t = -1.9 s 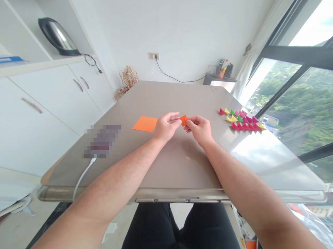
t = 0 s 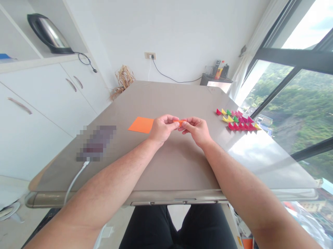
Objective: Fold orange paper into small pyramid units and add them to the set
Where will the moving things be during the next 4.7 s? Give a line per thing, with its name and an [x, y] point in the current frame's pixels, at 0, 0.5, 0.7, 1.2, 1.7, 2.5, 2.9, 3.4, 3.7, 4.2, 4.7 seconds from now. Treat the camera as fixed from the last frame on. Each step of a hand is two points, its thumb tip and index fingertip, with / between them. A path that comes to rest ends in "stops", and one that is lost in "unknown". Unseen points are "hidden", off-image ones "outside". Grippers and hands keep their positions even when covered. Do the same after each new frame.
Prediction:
left hand: [181, 123]/[178, 120] [180, 124]/[178, 121] [180, 124]/[178, 121] [181, 124]/[178, 121] [182, 123]/[178, 123] [183, 125]/[180, 122] [183, 125]/[178, 123] [182, 124]/[177, 124] stops

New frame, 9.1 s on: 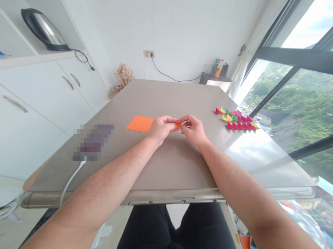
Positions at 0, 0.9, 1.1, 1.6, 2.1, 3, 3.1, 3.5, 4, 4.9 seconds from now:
small folded orange paper: [178, 125] [175, 122] [176, 123] [175, 121] [174, 120] [175, 121] [175, 121] [178, 124] stops
left hand: [180, 125]/[178, 122] [177, 117]/[176, 119] [177, 118]/[176, 118] [174, 118]/[174, 119] [175, 119]/[174, 118] [175, 119]/[174, 119] [175, 119]/[174, 119] [179, 123]/[179, 121] [177, 124]/[179, 124] [180, 123]/[179, 123]
right hand: [183, 127]/[179, 124] [181, 124]/[174, 124] [180, 124]/[172, 123] [180, 125]/[171, 123] [178, 125]/[171, 124] [177, 127]/[171, 122] [177, 127]/[171, 123] [181, 124]/[178, 125] [181, 125]/[180, 127] [180, 126]/[179, 128]

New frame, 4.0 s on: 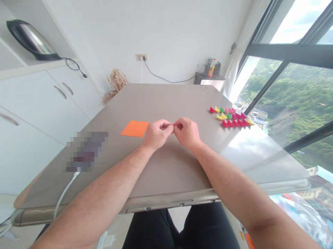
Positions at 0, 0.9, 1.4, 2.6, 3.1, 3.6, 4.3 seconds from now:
left hand: [172, 127]/[174, 126] [175, 126]/[174, 126] [173, 123]/[171, 122] [174, 124]/[173, 119] [173, 123]/[172, 120] [173, 122]/[172, 120] [170, 121]/[167, 121]
right hand: [176, 127]/[176, 129] [175, 128]/[174, 130] [172, 126]/[170, 125] [173, 122]/[173, 127] [172, 125]/[172, 127] [172, 124]/[174, 125] [169, 126]/[171, 125]

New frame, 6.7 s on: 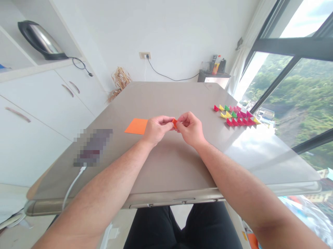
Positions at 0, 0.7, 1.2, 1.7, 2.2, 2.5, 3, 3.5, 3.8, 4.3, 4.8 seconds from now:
left hand: [177, 123]/[176, 120] [174, 121]/[172, 116] [174, 121]/[172, 116] [173, 122]/[173, 118] [175, 120]/[172, 118] [175, 121]/[172, 119] [177, 122]/[173, 120] [178, 123]/[175, 125] [179, 123]/[176, 125] [179, 125]/[175, 128] [179, 127]/[175, 132]
right hand: [176, 123]/[180, 123] [179, 123]/[176, 123] [177, 124]/[171, 122] [174, 123]/[170, 121] [175, 123]/[172, 123] [175, 123]/[177, 119] [176, 121]/[178, 118] [178, 124]/[178, 119] [179, 123]/[180, 119] [177, 124]/[176, 119] [177, 125]/[178, 127]

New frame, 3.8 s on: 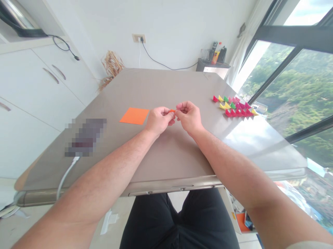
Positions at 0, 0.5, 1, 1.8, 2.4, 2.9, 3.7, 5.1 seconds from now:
left hand: [177, 113]/[174, 115] [177, 114]/[173, 118] [177, 117]/[173, 123] [173, 116]/[173, 118] [174, 117]/[173, 122] [173, 117]/[174, 121] [175, 117]/[174, 119] [175, 119]/[170, 120]
right hand: [177, 112]/[178, 109] [176, 114]/[174, 108] [175, 114]/[176, 117] [178, 116]/[173, 115] [178, 116]/[177, 118] [178, 117]/[176, 120] [178, 116]/[173, 114] [176, 120]/[175, 119]

